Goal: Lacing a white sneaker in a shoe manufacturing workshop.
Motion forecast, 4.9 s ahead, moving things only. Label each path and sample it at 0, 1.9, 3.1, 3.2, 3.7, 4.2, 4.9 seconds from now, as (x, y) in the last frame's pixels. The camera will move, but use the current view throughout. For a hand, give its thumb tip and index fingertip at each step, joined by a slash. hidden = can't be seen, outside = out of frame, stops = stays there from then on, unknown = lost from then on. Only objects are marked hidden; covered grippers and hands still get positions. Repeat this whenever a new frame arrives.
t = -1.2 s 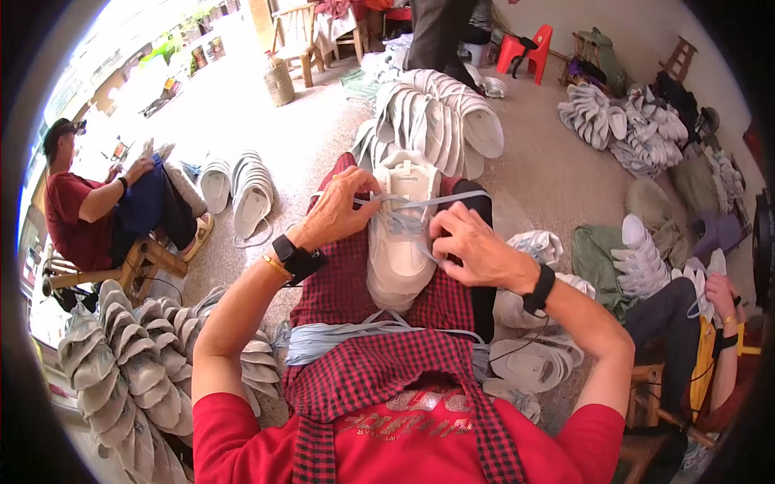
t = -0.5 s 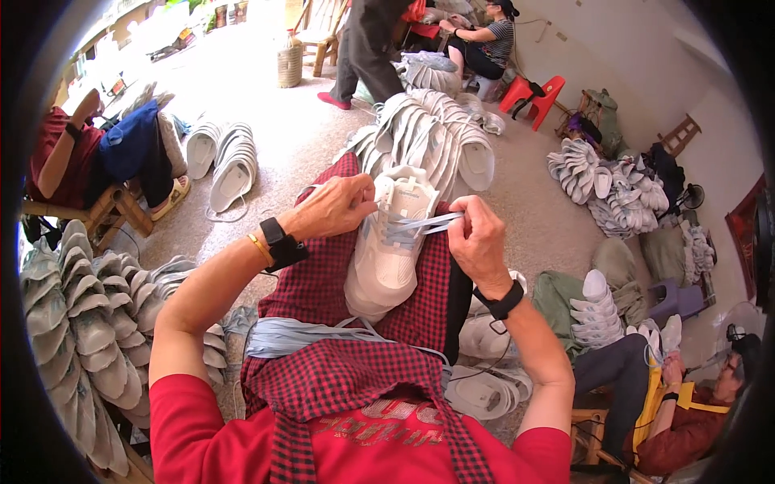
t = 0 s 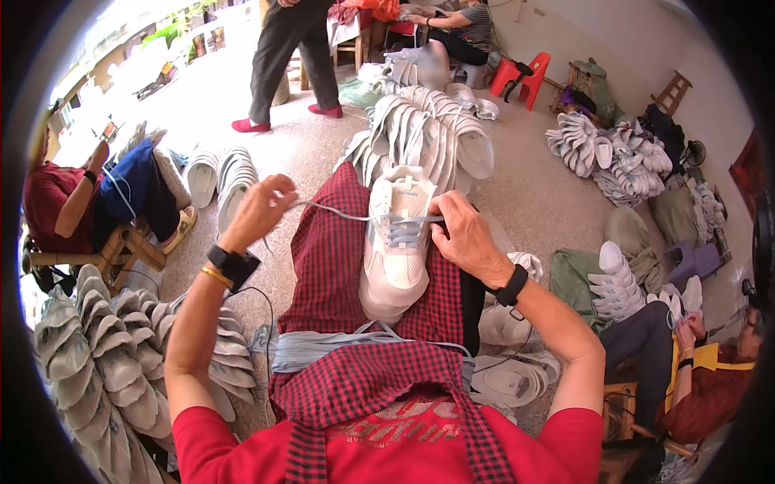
left hand: (292, 198)/(291, 188) (139, 161)/(150, 147) (364, 218)/(371, 210) (364, 219)/(370, 211) (374, 213)/(387, 204) (371, 212)/(375, 211) (433, 157)/(432, 164)
right hand: (442, 221)/(438, 206) (568, 222)/(569, 211) (429, 224)/(432, 220) (430, 224)/(433, 220) (434, 224)/(432, 212) (437, 225)/(427, 219) (458, 117)/(444, 126)

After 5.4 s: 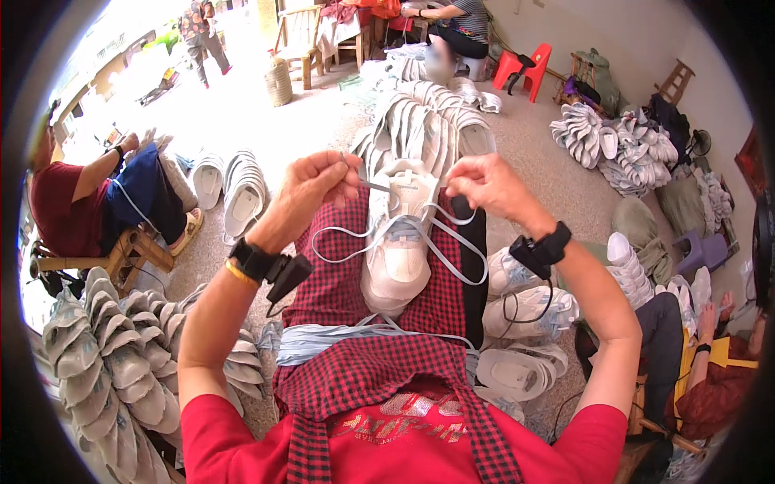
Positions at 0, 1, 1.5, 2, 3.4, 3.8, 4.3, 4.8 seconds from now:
left hand: (344, 162)/(361, 160) (333, 233)/(349, 235) (337, 240)/(352, 239) (352, 248)/(360, 247) (387, 211)/(383, 211) (388, 209)/(383, 208) (389, 210)/(386, 209) (394, 213)/(393, 211)
right hand: (453, 181)/(448, 183) (414, 212)/(426, 207) (404, 205)/(406, 200) (255, 139)/(268, 126) (422, 209)/(420, 179) (426, 211)/(420, 179) stops

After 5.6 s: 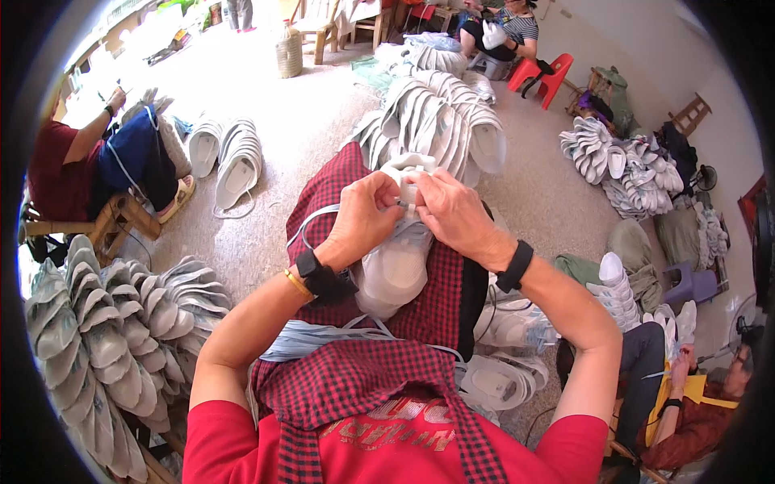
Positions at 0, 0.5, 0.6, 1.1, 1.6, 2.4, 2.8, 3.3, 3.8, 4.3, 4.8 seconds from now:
left hand: (399, 208)/(393, 194) (363, 187)/(362, 182) (350, 189)/(349, 185) (361, 232)/(359, 224) (373, 219)/(360, 221) (372, 216)/(374, 194) (395, 210)/(404, 192) (386, 214)/(393, 204) (398, 210)/(394, 203) (394, 209)/(392, 202) (356, 185)/(343, 188)
right hand: (423, 206)/(411, 177) (472, 197)/(464, 184) (477, 200)/(470, 187) (473, 191)/(464, 177) (561, 224)/(558, 214) (519, 216)/(518, 216) (450, 220)/(455, 210) (449, 200)/(448, 205) (456, 209)/(474, 224) (455, 208)/(461, 223) (453, 209)/(443, 202)

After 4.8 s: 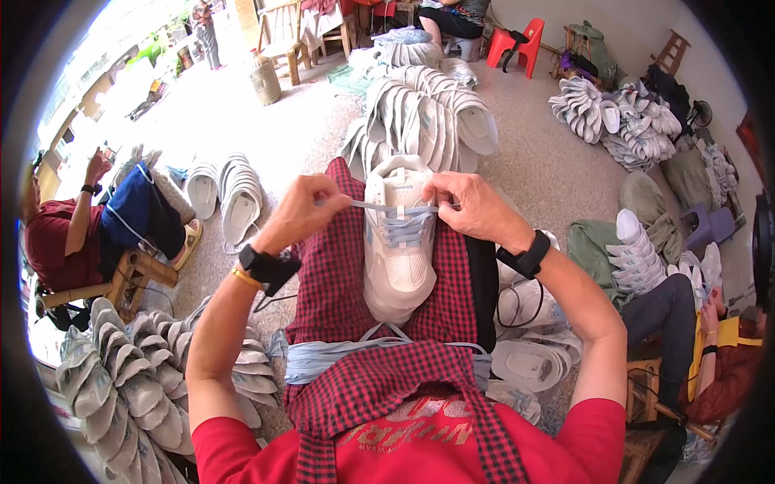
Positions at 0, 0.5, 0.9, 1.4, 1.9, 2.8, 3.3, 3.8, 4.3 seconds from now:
left hand: (346, 200)/(335, 205) (349, 206)/(343, 195) (390, 242)/(374, 212) (390, 245)/(374, 211) (390, 247)/(375, 209) (391, 245)/(375, 210) (393, 242)/(375, 209) (376, 209)/(363, 211) (364, 215)/(367, 198)
right hand: (447, 203)/(436, 198) (433, 216)/(429, 207) (403, 283)/(404, 275) (434, 226)/(431, 214) (430, 248)/(431, 245) (438, 226)/(434, 220) (441, 219)/(437, 219) (442, 222)/(428, 200) (446, 212)/(447, 201)

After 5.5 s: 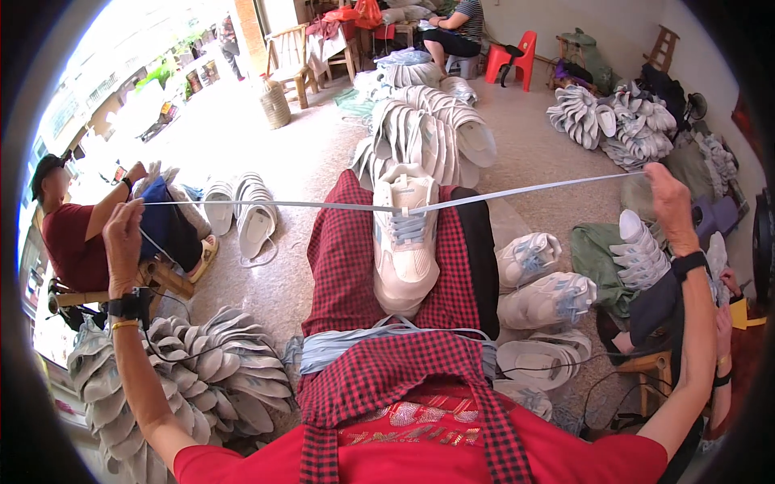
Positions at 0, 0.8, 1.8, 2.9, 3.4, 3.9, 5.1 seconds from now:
left hand: (138, 210)/(141, 201) (357, 195)/(359, 188) (381, 211)/(377, 201) (383, 209)/(389, 204) (384, 214)/(385, 204) (410, 127)/(414, 139) (238, 179)/(239, 176)
right hand: (654, 181)/(646, 169) (443, 204)/(444, 201) (437, 213)/(437, 204) (436, 198)/(429, 190) (443, 207)/(438, 212) (417, 133)/(414, 149) (494, 154)/(480, 168)

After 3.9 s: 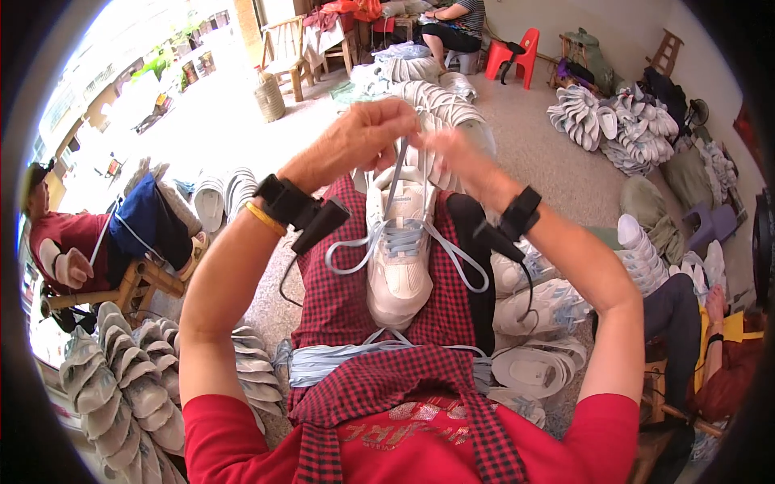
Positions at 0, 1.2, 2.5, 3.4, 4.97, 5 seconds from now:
left hand: (407, 129)/(411, 142) (227, 178)/(227, 174) (369, 218)/(366, 206) (356, 201)/(351, 215) (269, 174)/(276, 165) (288, 174)/(295, 165)
right hand: (415, 135)/(411, 152) (498, 159)/(481, 174) (595, 151)/(584, 149) (430, 209)/(429, 204) (493, 201)/(490, 193) (473, 206)/(471, 199)

